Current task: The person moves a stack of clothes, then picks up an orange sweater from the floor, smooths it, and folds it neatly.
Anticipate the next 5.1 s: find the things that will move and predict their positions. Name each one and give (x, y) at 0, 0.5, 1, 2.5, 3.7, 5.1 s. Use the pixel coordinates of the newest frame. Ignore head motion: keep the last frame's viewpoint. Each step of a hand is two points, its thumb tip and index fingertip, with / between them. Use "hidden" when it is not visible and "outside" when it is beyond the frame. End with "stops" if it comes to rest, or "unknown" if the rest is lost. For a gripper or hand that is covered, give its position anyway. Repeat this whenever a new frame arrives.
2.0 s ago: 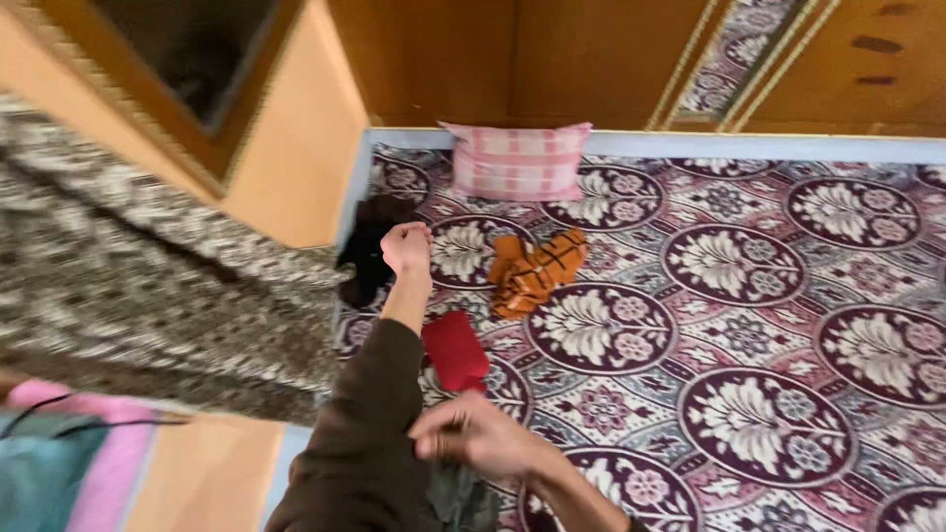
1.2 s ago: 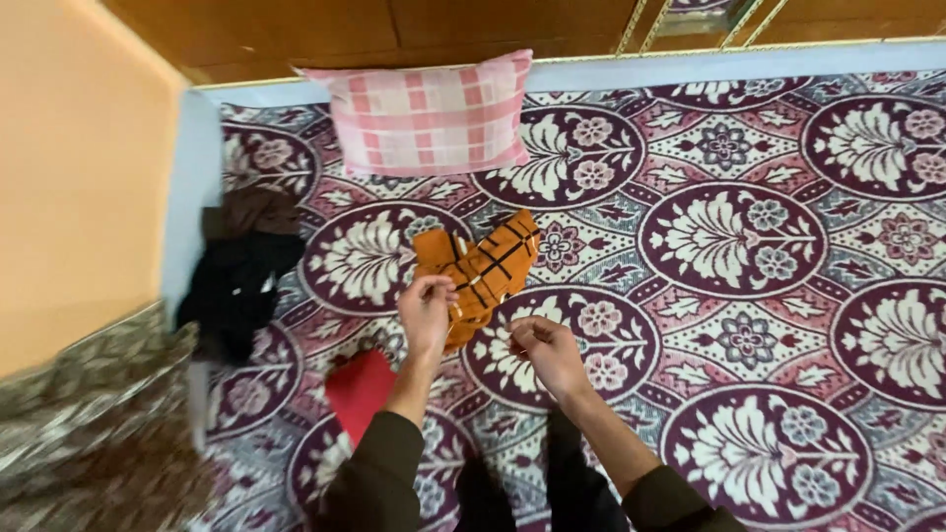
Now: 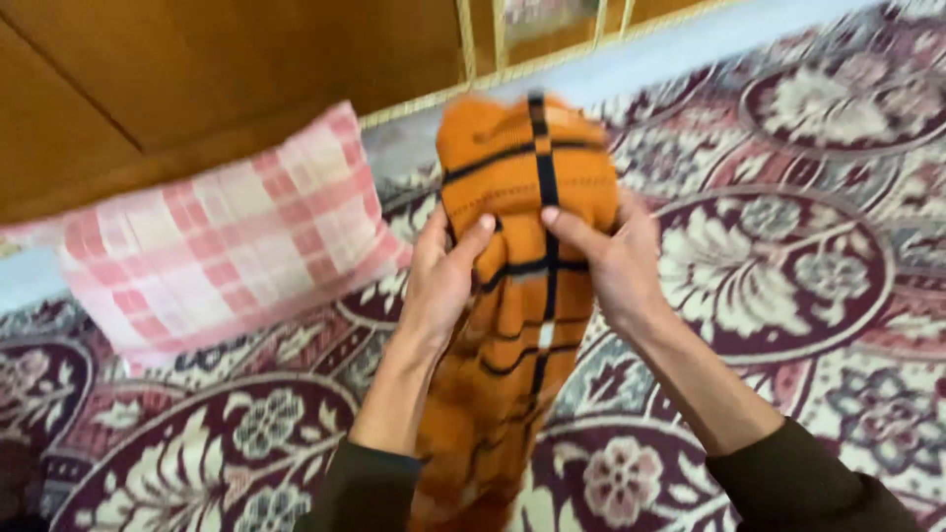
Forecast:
orange patterned sweater: (514, 288) (549, 278) (544, 289) (500, 352) (461, 490) outside
left hand: (496, 209)/(480, 182) (400, 376)/(414, 378) (496, 355)/(491, 374) (458, 387)/(463, 360) (263, 327)/(282, 312) (811, 473)/(854, 400)
right hand: (532, 212)/(559, 184) (491, 394)/(497, 406) (593, 346)/(634, 299) (515, 422)/(491, 356) outside outside/(890, 411)

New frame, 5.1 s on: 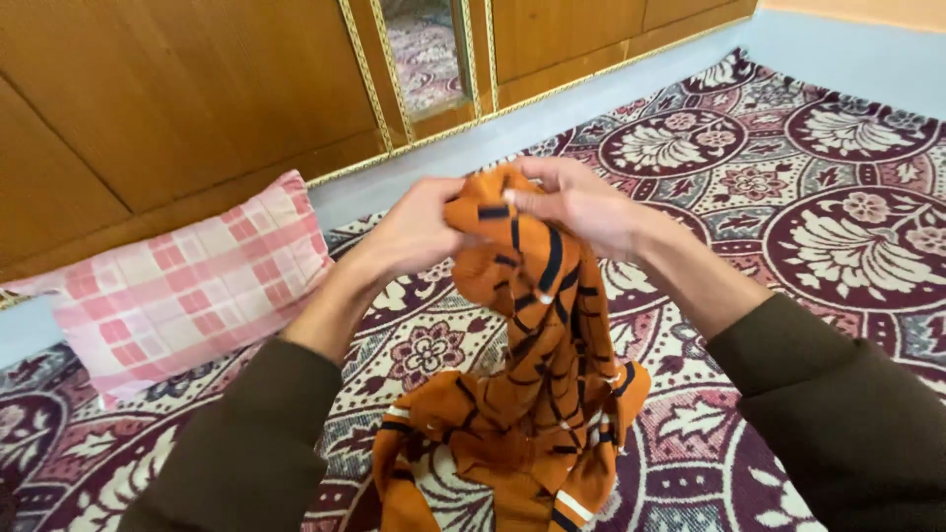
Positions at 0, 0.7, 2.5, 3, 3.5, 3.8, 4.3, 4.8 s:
orange patterned sweater: (529, 362) (528, 390) (557, 14) (530, 334) (528, 349) (521, 354) (524, 346) (539, 369)
left hand: (495, 251)/(506, 215) (490, 204)/(469, 210) outside (367, 413)/(374, 412) (284, 466)/(294, 467) (362, 509)/(346, 499) (463, 454)/(471, 430) (482, 475)/(498, 474)
right hand: (500, 204)/(482, 193) (508, 346)/(543, 333) unknown

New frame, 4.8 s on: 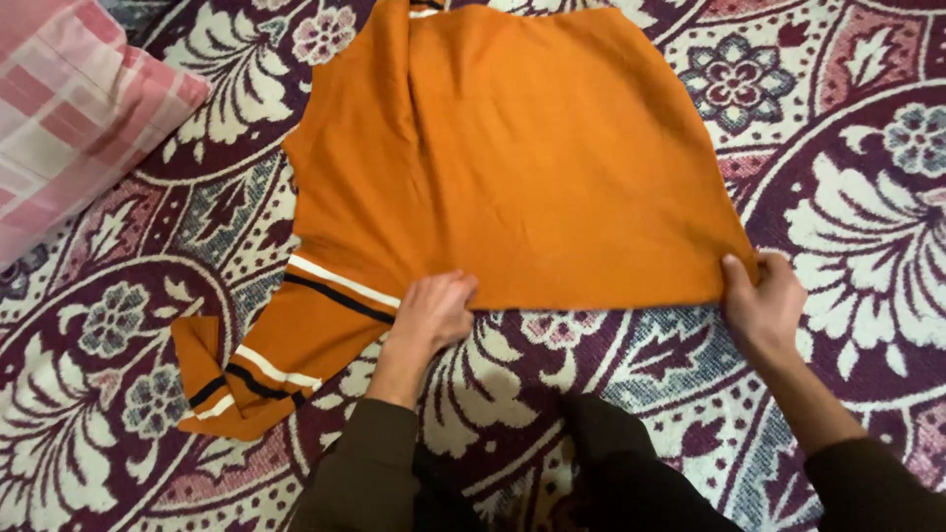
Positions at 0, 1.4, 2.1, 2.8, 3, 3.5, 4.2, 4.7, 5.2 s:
orange patterned sweater: (503, 170) (496, 169) (488, 170) (490, 170) (494, 171) (487, 170) (473, 162) (467, 153) (488, 167)
left hand: (448, 312)/(467, 305) (448, 178)/(435, 152) (457, 191)/(440, 160) (491, 220)/(482, 186) (507, 235)/(498, 201) (533, 191)/(525, 163) (536, 159)/(533, 132) (536, 163)/(531, 133) (542, 170)/(535, 133)
right hand: (730, 258)/(737, 267) (672, 47)/(703, 36) (669, 124)/(682, 135) (670, 240)/(710, 261) (696, 262)/(726, 289) (734, 219)/(756, 246) (727, 62)/(738, 63) (607, 108)/(622, 77) (642, 98)/(653, 62)

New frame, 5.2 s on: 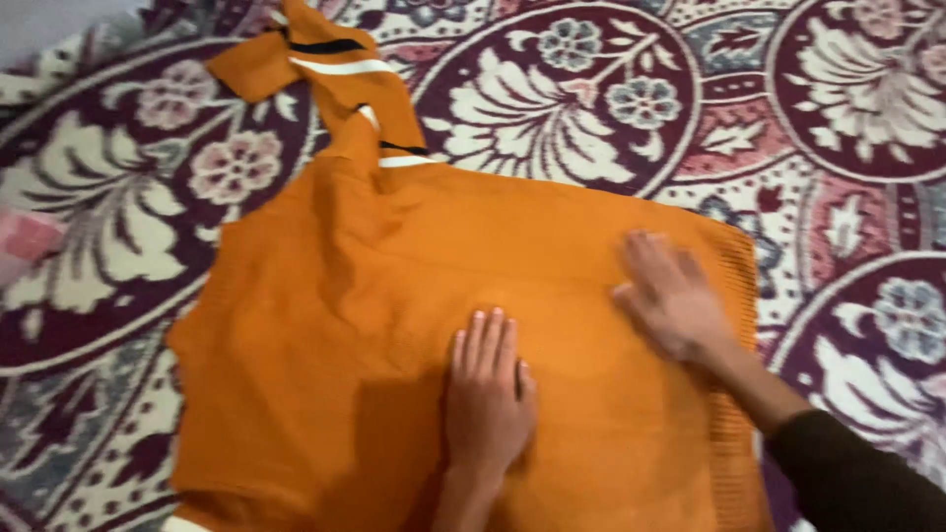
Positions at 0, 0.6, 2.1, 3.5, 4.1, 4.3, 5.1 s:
orange patterned sweater: (451, 355) (435, 312) (443, 340) (436, 350) (456, 309) (450, 282) (361, 189)
left hand: (522, 370)/(511, 322) (338, 337)/(330, 302) (218, 386)/(179, 364) (190, 457)/(138, 442) (256, 274)/(222, 242) (356, 223)/(336, 180) (362, 232)/(325, 174)
right hand: (633, 279)/(639, 234) (423, 176)/(450, 161) (349, 319)/(339, 268) (328, 408)/(316, 342) (456, 239)/(460, 195) (457, 232)/(469, 191) outside

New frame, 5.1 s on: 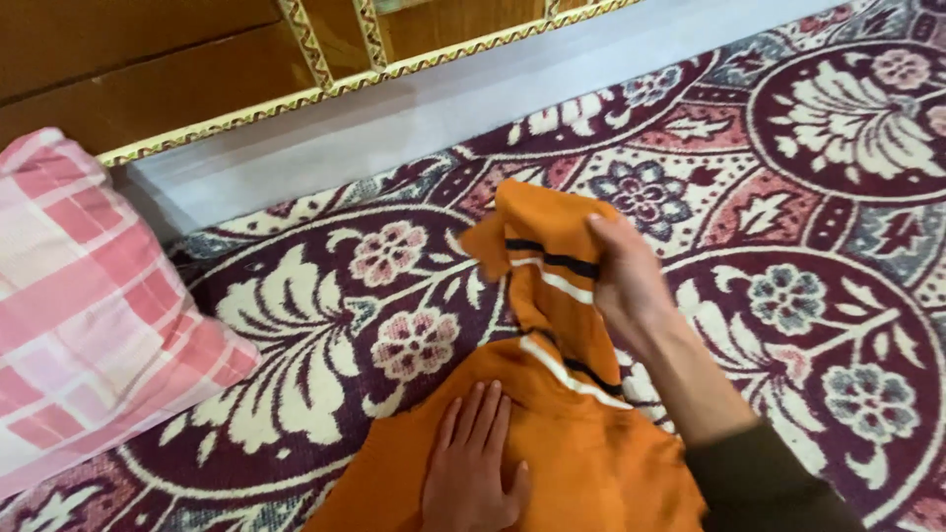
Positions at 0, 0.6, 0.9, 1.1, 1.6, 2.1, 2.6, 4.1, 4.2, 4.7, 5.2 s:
orange patterned sweater: (547, 451) (581, 513) (598, 525) (573, 530) outside outside outside outside outside outside outside
left hand: (525, 469)/(506, 396) (508, 457)/(503, 437) (517, 465)/(505, 455) (529, 465)/(513, 420) (529, 461)/(516, 396) (517, 463)/(532, 412) outside/(662, 495) outside/(631, 489) outside/(632, 491) outside/(626, 488) outside
right hand: (587, 223)/(584, 221) (441, 472)/(453, 404) (431, 502)/(429, 491) (569, 304)/(564, 291) (636, 410)/(667, 388) (704, 449)/(741, 451) outside outside outside outside outside

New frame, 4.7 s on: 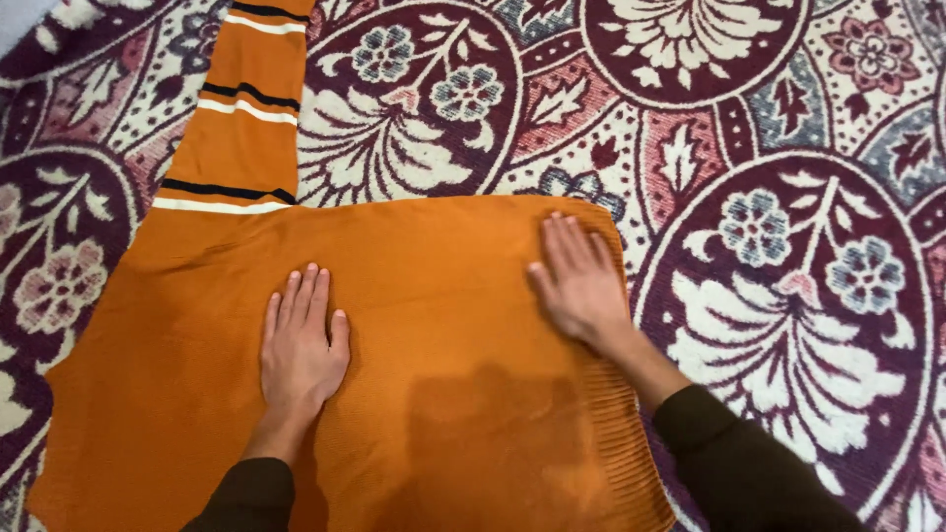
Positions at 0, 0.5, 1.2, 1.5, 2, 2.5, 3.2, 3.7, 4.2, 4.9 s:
orange patterned sweater: (362, 377) (354, 407) (378, 412) (378, 406) (373, 393) (359, 352) (379, 441) (385, 461) (366, 462) (375, 443)
left hand: (339, 313)/(325, 274) (380, 398)/(364, 355) (305, 515)/(259, 485) (350, 480)/(337, 429) (274, 398)/(257, 353) (247, 265)/(261, 227) (208, 303)/(222, 293) (250, 452)/(254, 459) (366, 379)/(361, 338) (156, 357)/(130, 330)
right hand: (530, 267)/(542, 224) (470, 424)/(475, 366) (565, 499)/(589, 437) (456, 509)/(449, 438) (346, 357)/(342, 308) (382, 227)/(391, 193) (633, 264)/(616, 268) (621, 398)/(605, 388) (500, 363)/(489, 321) (349, 284)/(370, 266)

